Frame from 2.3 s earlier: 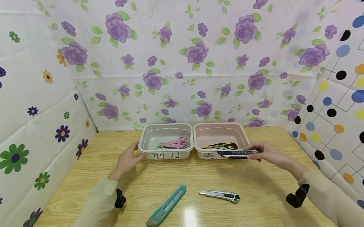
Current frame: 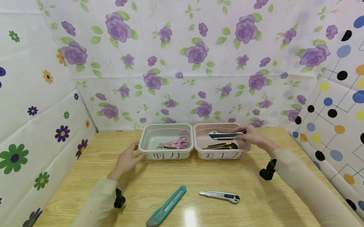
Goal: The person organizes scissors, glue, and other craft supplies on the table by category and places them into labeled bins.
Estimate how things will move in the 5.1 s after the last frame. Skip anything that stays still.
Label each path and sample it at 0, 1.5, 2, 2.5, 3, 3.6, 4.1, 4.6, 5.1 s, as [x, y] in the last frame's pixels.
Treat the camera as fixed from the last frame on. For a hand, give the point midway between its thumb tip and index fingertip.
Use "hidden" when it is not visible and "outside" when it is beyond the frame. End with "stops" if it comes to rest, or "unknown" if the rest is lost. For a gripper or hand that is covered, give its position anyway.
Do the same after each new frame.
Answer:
black and silver utility knife: [226, 136] [215, 143] stops
right hand: [228, 135] [217, 141] [222, 139] [221, 138] [226, 133] [226, 135] [226, 147] [226, 162] [226, 182]

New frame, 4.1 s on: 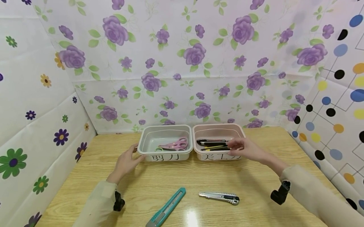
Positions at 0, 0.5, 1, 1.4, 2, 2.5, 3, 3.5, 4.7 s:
slim silver utility knife: [219, 197] [219, 197] [219, 197] [219, 197] [219, 197] [219, 196] [219, 193] [220, 189] [222, 170]
right hand: [224, 148] [225, 163] [225, 183] [225, 192] [223, 195] [223, 195] [223, 192] [223, 187] [224, 167]

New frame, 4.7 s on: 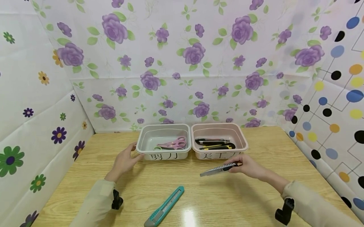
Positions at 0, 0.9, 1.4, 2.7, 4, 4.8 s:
slim silver utility knife: [221, 169] [221, 151] [222, 146] [226, 137] [215, 143] [215, 143]
right hand: [222, 166] [224, 148] [226, 144] [228, 134] [220, 138] [224, 138]

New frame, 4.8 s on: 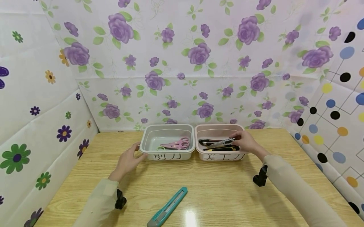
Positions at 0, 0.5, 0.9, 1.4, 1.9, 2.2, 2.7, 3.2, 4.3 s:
right hand: [228, 139] [228, 138] [225, 137] [216, 141] [205, 151] [196, 165] [184, 180] [176, 189] [175, 196]

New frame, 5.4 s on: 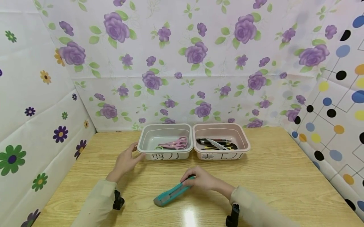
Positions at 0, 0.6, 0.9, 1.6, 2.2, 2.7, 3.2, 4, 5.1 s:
teal utility knife: [175, 192] [187, 178] [193, 173] [207, 160] [217, 149] [223, 139] [223, 138] [222, 144] [224, 148]
right hand: [179, 181] [191, 168] [197, 164] [209, 152] [219, 141] [225, 133] [225, 132] [218, 138] [225, 137]

